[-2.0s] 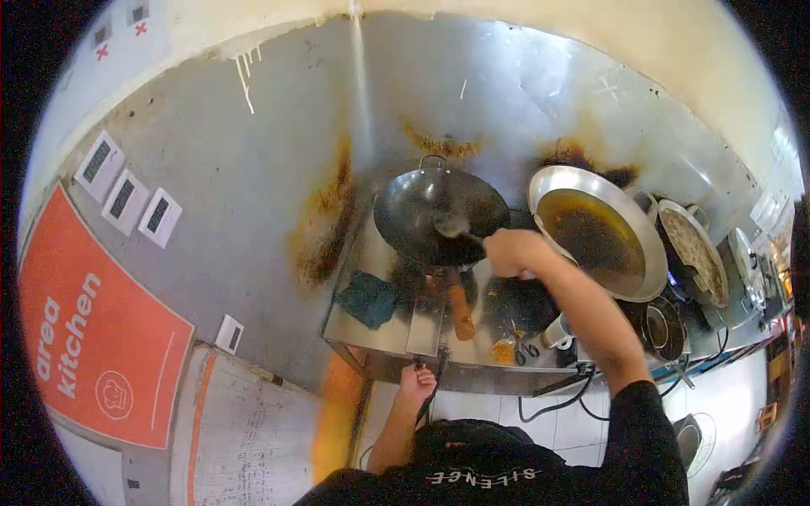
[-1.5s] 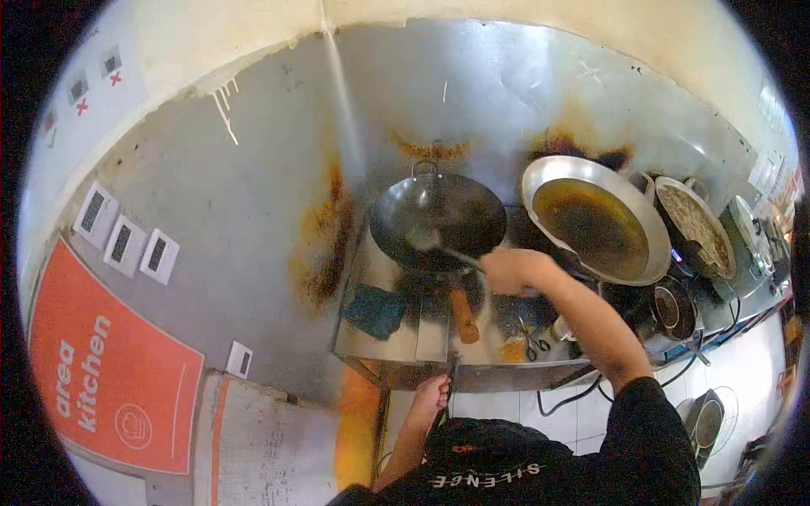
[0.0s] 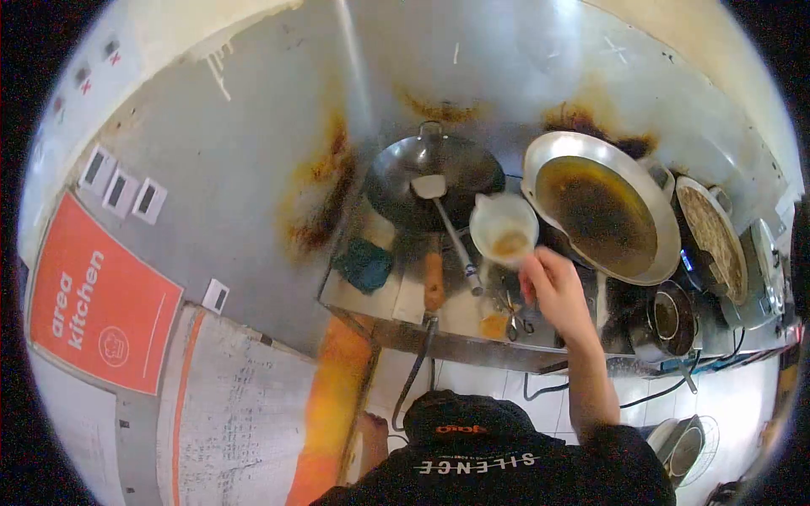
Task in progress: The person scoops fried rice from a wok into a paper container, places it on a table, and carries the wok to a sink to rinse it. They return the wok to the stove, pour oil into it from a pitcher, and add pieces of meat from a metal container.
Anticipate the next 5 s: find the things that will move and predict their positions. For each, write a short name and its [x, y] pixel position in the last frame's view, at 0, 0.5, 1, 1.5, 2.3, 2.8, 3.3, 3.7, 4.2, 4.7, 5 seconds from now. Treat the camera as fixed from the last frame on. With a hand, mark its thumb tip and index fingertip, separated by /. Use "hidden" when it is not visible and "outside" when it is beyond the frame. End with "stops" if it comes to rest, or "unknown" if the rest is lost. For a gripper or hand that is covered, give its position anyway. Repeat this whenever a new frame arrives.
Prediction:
black wok with wooden handle: [434, 182] [434, 182] [434, 182] [434, 182] [434, 182] [434, 182] [426, 185] [418, 181] [410, 182] [415, 184] [433, 177]
long metal spatula: [451, 231] [451, 231] [451, 231] [451, 231] [451, 231] [451, 231] [459, 209] [462, 227] [449, 212] [480, 234] [478, 227]
translucent plastic pitcher: [504, 229] [453, 139] [436, 82] [415, 55] [546, 318] [542, 299] stops
left hand: [361, 413]/[362, 415] [342, 421]/[344, 422] [339, 429]/[342, 429] [355, 439]/[350, 440] [365, 400]/[359, 401] [403, 317]/[411, 321] [445, 270]/[454, 278] [435, 295]/[447, 301] [449, 361]/[455, 364] [432, 267]/[453, 273] [426, 292]/[447, 296]
right hand: [528, 259]/[527, 277] [444, 146]/[455, 153] [423, 89]/[439, 94] [416, 65]/[429, 76] [558, 335]/[544, 346] [505, 283]/[521, 276] [467, 222]/[476, 224] [473, 239]/[475, 237] [460, 240]/[465, 242] [492, 249]/[491, 245] [501, 232]/[504, 231]

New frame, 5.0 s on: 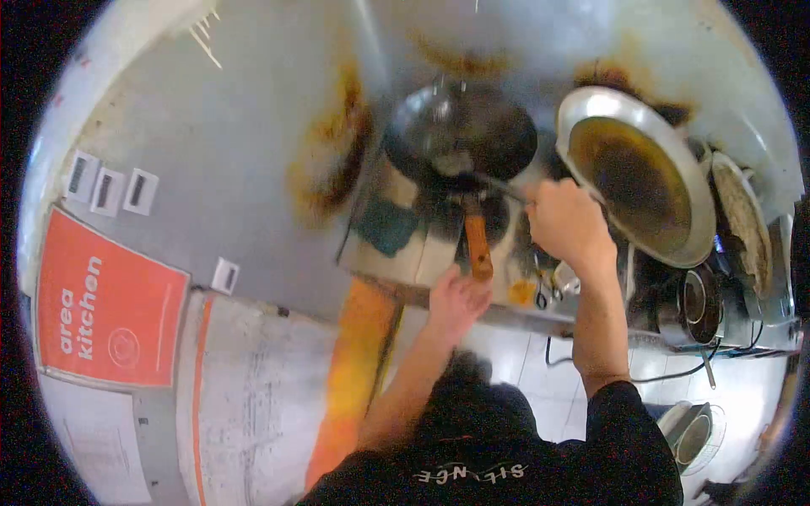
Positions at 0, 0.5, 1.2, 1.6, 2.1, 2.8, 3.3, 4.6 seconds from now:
black wok with wooden handle: [461, 137] [491, 147] [432, 139] [399, 140] [386, 158] [392, 139] [411, 129] [404, 134]
long metal spatula: [510, 191] [507, 193] [513, 180] [498, 179] [484, 166] [468, 169] [495, 186] [494, 184]
left hand: [453, 263]/[475, 266] [474, 225]/[478, 238] [455, 227]/[452, 239] [429, 290]/[433, 295] [430, 222]/[447, 234] [447, 219]/[443, 231] [426, 225]/[423, 237] [457, 237]/[453, 244]
right hand: [539, 203]/[542, 202] [542, 214]/[540, 208] [526, 190]/[523, 188] [490, 186]/[501, 185] [468, 179]/[475, 179] [466, 200]/[476, 193] [485, 198]/[499, 202] [474, 195]/[492, 196]

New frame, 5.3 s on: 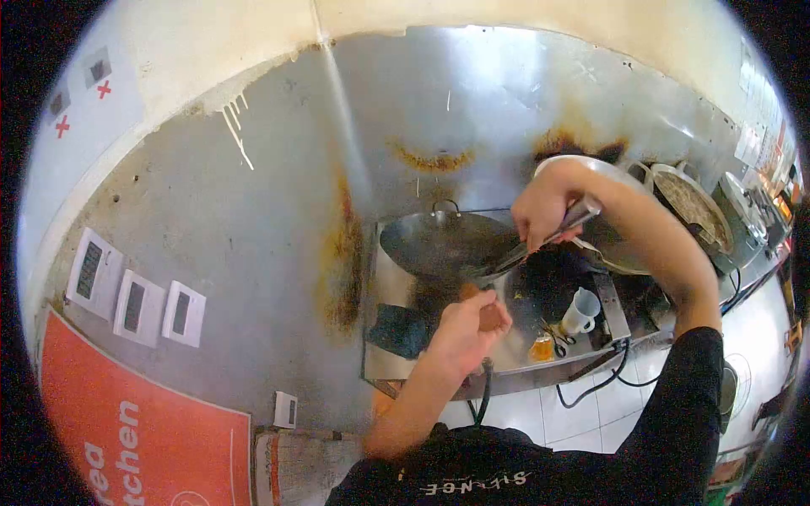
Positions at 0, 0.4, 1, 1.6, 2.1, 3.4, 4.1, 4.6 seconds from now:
black wok with wooden handle: [451, 247] [448, 238] [455, 231] [452, 239] [457, 234] [449, 238] [456, 232] [488, 236]
long metal spatula: [521, 250] [483, 253] [498, 269] [515, 278] [516, 286] [481, 256] [507, 290] [532, 292]
left hand: [490, 292]/[490, 295] [503, 317]/[505, 321] [481, 327]/[479, 333] [485, 322]/[485, 328] [435, 401]/[440, 404] [487, 316]/[486, 323] [450, 323]/[454, 331] [476, 312]/[478, 314]
right hand: [538, 250]/[554, 249] [498, 266]/[510, 266] [507, 295]/[507, 291] [531, 295]/[537, 292] [538, 318]/[546, 311] [501, 268]/[511, 270] [521, 301]/[517, 296] [517, 316]/[504, 311]

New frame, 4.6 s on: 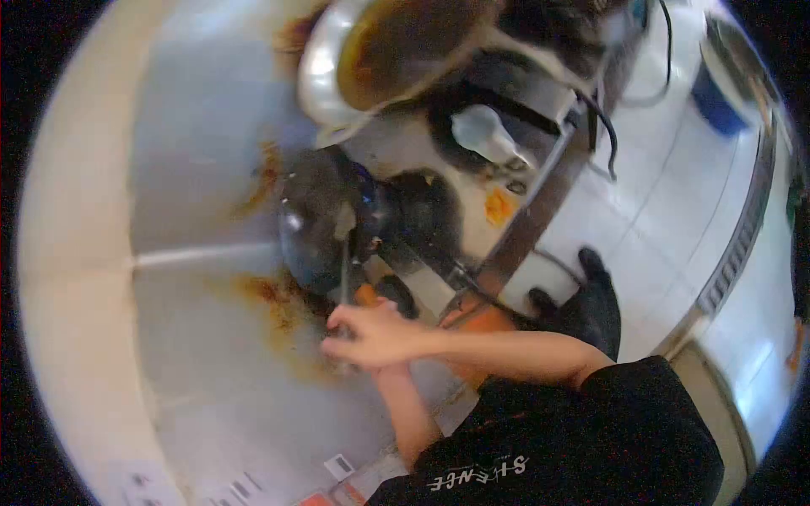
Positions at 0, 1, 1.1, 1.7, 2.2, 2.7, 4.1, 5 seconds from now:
black wok with wooden handle: [320, 221] [299, 233] [286, 253] [277, 280] [277, 280] [277, 280] [290, 277] [267, 300]
long metal spatula: [346, 281] [325, 275] [308, 278] [299, 290] [288, 294] [295, 275] [300, 272] [248, 286]
left hand: [357, 313]/[367, 303] [370, 273]/[376, 281] [360, 279]/[363, 294] [451, 298]/[460, 298] [463, 297]/[466, 297] [464, 300]/[464, 302] [368, 277]/[377, 285] [227, 320]/[227, 314]
right hand: [331, 348]/[341, 327] [357, 312]/[365, 284] [337, 300]/[343, 275] [313, 289]/[315, 278] [287, 292]/[296, 282] [306, 274]/[315, 265] [303, 267]/[306, 253] [239, 271]/[245, 261]

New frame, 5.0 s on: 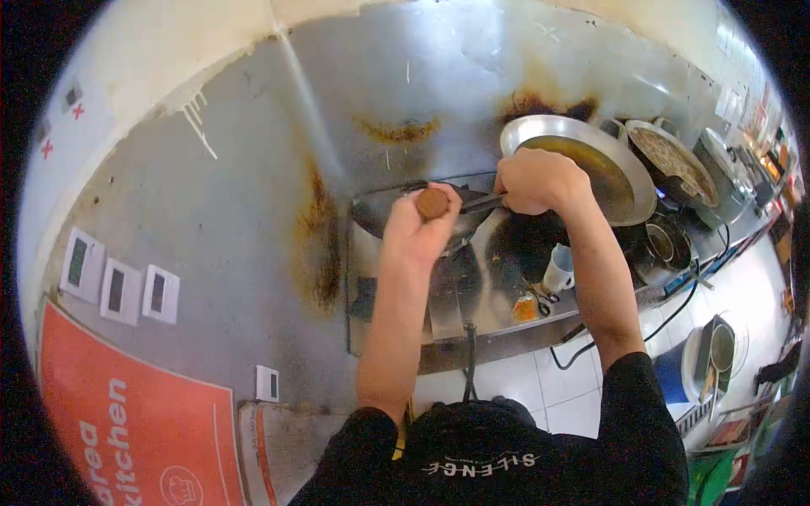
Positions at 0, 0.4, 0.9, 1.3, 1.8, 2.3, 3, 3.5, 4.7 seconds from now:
black wok with wooden handle: [424, 213] [437, 214] [430, 212] [425, 201] [404, 198] [403, 206] [430, 210] [430, 200] [424, 201]
long metal spatula: [487, 201] [485, 206] [479, 245] [481, 266] [474, 274] [478, 265] [502, 239] [489, 248] [467, 227]
left hand: [421, 188]/[425, 185] [409, 185]/[422, 187] [419, 247]/[422, 253] [437, 281]/[430, 291] [424, 289]/[415, 296] [418, 264]/[411, 271] [422, 240]/[423, 246] [429, 291]/[432, 292] [452, 280]/[449, 290]
right hand: [520, 196]/[509, 193] [533, 207]/[525, 203] [533, 270]/[526, 262] [518, 293]/[514, 284] [510, 311]/[508, 300] [516, 297]/[512, 282] [543, 272]/[539, 255] [513, 262]/[514, 263] [480, 255]/[483, 253]

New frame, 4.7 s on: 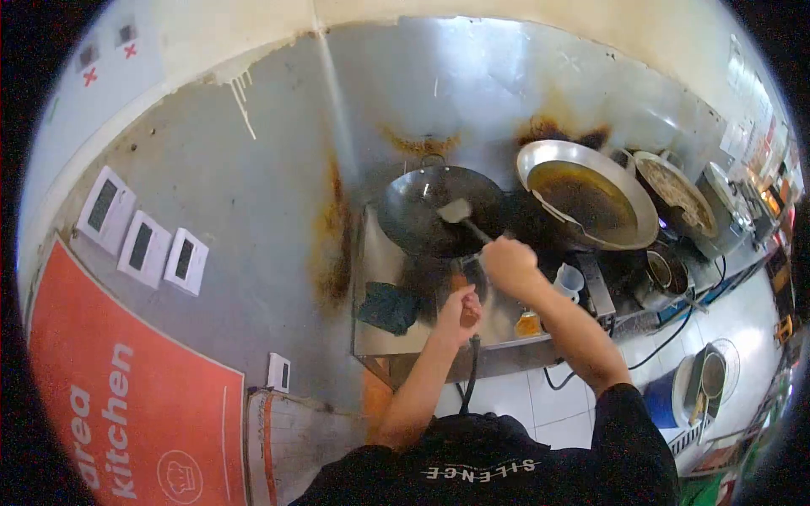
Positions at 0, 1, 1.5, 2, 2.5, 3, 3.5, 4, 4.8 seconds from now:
long metal spatula: [485, 238] [474, 260] [474, 260] [474, 260] [474, 260] hidden hidden hidden hidden
left hand: [469, 287]/[465, 296] [421, 431]/[424, 435] [437, 447]/[437, 448] [453, 382]/[442, 380] [458, 356]/[448, 361] [543, 453]/[537, 456] [647, 433]/[639, 433] unknown
right hand: [501, 263]/[503, 262] [579, 307]/[590, 308] [565, 298]/[560, 303] [580, 370]/[582, 371] outside [628, 495]/[624, 500] outside outside unknown

